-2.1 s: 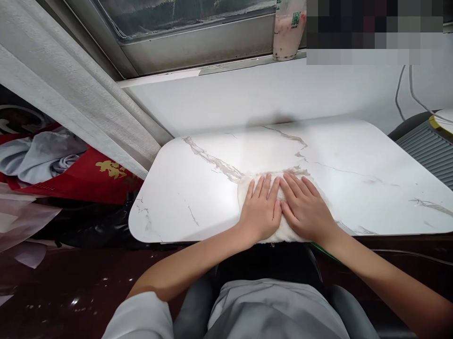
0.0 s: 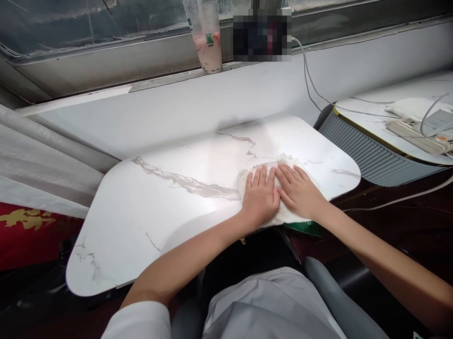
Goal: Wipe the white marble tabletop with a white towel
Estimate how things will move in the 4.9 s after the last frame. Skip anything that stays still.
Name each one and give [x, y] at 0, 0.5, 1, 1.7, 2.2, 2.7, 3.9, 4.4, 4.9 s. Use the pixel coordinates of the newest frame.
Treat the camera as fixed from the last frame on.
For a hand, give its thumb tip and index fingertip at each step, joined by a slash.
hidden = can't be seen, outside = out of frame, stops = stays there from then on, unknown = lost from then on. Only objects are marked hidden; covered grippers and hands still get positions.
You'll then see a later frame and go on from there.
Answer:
white towel: [277, 192] [268, 141] [267, 131] [279, 149] [304, 181] [309, 160] [286, 128] [287, 167] [275, 176]
left hand: [276, 187]/[273, 169] [266, 136]/[266, 126] [265, 123]/[264, 116] [279, 144]/[277, 133] [302, 176]/[298, 159] [306, 155]/[304, 142] [280, 125]/[282, 116] [286, 163]/[284, 149] [273, 171]/[270, 156]
right hand: [277, 188]/[271, 169] [269, 136]/[266, 128] [269, 124]/[265, 118] [282, 144]/[277, 135] [305, 175]/[299, 160] [310, 155]/[307, 143] [285, 124]/[281, 117] [288, 164]/[285, 148] [275, 170]/[272, 156]

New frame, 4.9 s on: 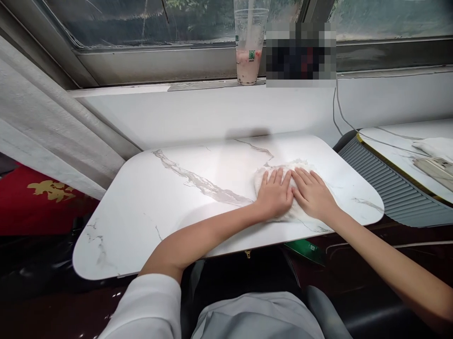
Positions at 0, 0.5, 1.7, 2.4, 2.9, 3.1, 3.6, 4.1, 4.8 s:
white towel: [292, 193] [258, 154] [250, 219] [212, 157] [208, 154] [206, 159] [190, 229] [178, 212] [158, 162]
left hand: [291, 188]/[289, 172] [257, 149]/[257, 140] [243, 216]/[244, 195] [205, 153]/[207, 143] [201, 149]/[204, 140] [200, 156]/[203, 146] [181, 229]/[182, 206] [168, 210]/[171, 192] [149, 159]/[155, 150]
right hand: [293, 187]/[291, 172] [260, 149]/[258, 140] [246, 214]/[244, 193] [210, 152]/[209, 145] [205, 149]/[205, 141] [202, 157]/[204, 145] [185, 228]/[183, 205] [171, 209]/[172, 189] [151, 158]/[156, 149]

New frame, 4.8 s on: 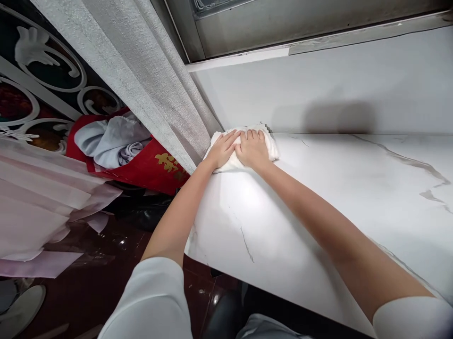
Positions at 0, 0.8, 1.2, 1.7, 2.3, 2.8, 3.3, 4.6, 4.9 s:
white towel: [241, 149] [225, 182] [223, 229] [225, 203] [242, 149] [251, 154] [277, 219] [319, 151] [319, 152]
left hand: [234, 144]/[240, 134] [216, 178]/[224, 163] [213, 223]/[219, 200] [221, 199]/[226, 180] [237, 142]/[239, 132] [245, 149]/[248, 137] [272, 216]/[274, 192] [317, 143]/[320, 130] [318, 143]/[321, 131]
right hand: [238, 144]/[242, 133] [218, 179]/[226, 160] [215, 226]/[221, 197] [224, 199]/[227, 177] [240, 143]/[240, 134] [250, 149]/[249, 137] [277, 216]/[276, 190] [323, 145]/[320, 133] [324, 146]/[321, 134]

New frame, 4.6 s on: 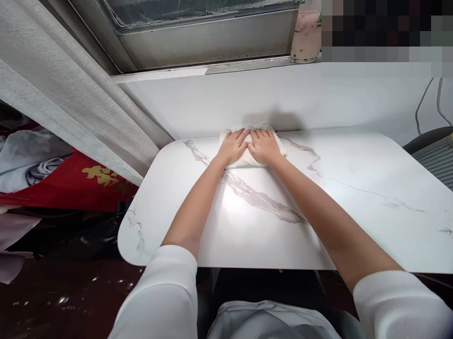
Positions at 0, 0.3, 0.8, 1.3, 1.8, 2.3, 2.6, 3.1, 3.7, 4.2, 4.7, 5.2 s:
white towel: [251, 148] [251, 148] [281, 205] [297, 240] [297, 210] [293, 147] [293, 146] [313, 179] [361, 234] [341, 164] [334, 144] [340, 150]
left hand: [247, 141]/[249, 131] [247, 141]/[250, 132] [276, 198]/[276, 178] [297, 234]/[292, 205] [293, 205]/[292, 182] [292, 142]/[293, 130] [293, 139]/[294, 128] [313, 171]/[310, 155] unknown
right hand: [251, 142]/[250, 134] [252, 143]/[251, 134] [280, 199]/[277, 179] [300, 234]/[293, 205] [296, 204]/[292, 182] [297, 142]/[293, 133] [298, 139]/[294, 130] [315, 171]/[309, 156] [367, 232]/[355, 203] [347, 160]/[344, 148] [341, 136]/[334, 129] [345, 145]/[340, 135]

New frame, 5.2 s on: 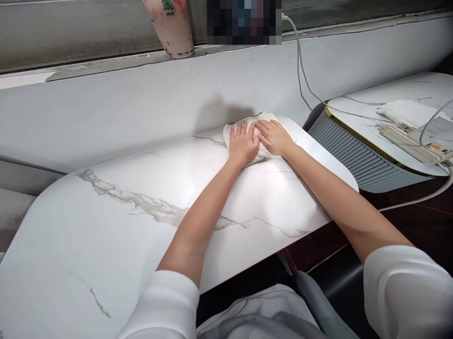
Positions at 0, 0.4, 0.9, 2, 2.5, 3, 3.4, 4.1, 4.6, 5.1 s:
white towel: [256, 139] [278, 174] [295, 205] [282, 130] [317, 169] [321, 205] [299, 183] [249, 141] [235, 149] [252, 220]
left hand: [255, 136]/[253, 124] [275, 172]/[274, 154] [294, 203]/[290, 178] [281, 127]/[279, 116] [314, 166]/[312, 148] [321, 204]/[315, 180] [298, 180]/[293, 161] [248, 135]/[246, 123] [233, 145]/[231, 133] [249, 216]/[244, 190]
right hand: [257, 135]/[254, 125] [278, 172]/[273, 153] [296, 202]/[288, 177] [283, 126]/[277, 116] [318, 164]/[311, 148] [324, 202]/[315, 179] [300, 178]/[295, 160] [250, 134]/[247, 124] [236, 145]/[233, 132] [251, 214]/[244, 188]

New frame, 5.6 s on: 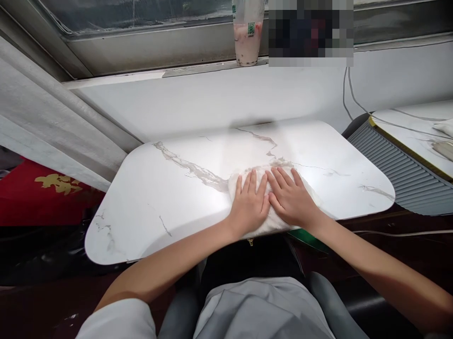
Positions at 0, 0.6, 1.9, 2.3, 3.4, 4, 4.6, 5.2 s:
white towel: [270, 200] [238, 142] [240, 214] [218, 185] [201, 161] [192, 214] [158, 162] [150, 163]
left hand: [267, 195]/[265, 175] [231, 137]/[233, 127] [232, 213]/[232, 191] [211, 180]/[212, 165] [192, 160]/[194, 148] [180, 213]/[181, 192] [150, 159]/[155, 148] [143, 161]/[149, 150]
right hand: [269, 193]/[264, 173] [235, 136]/[235, 127] [235, 212]/[234, 188] [216, 178]/[216, 161] [197, 159]/[198, 145] [184, 211]/[183, 188] [153, 158]/[157, 146] [145, 162]/[151, 147]

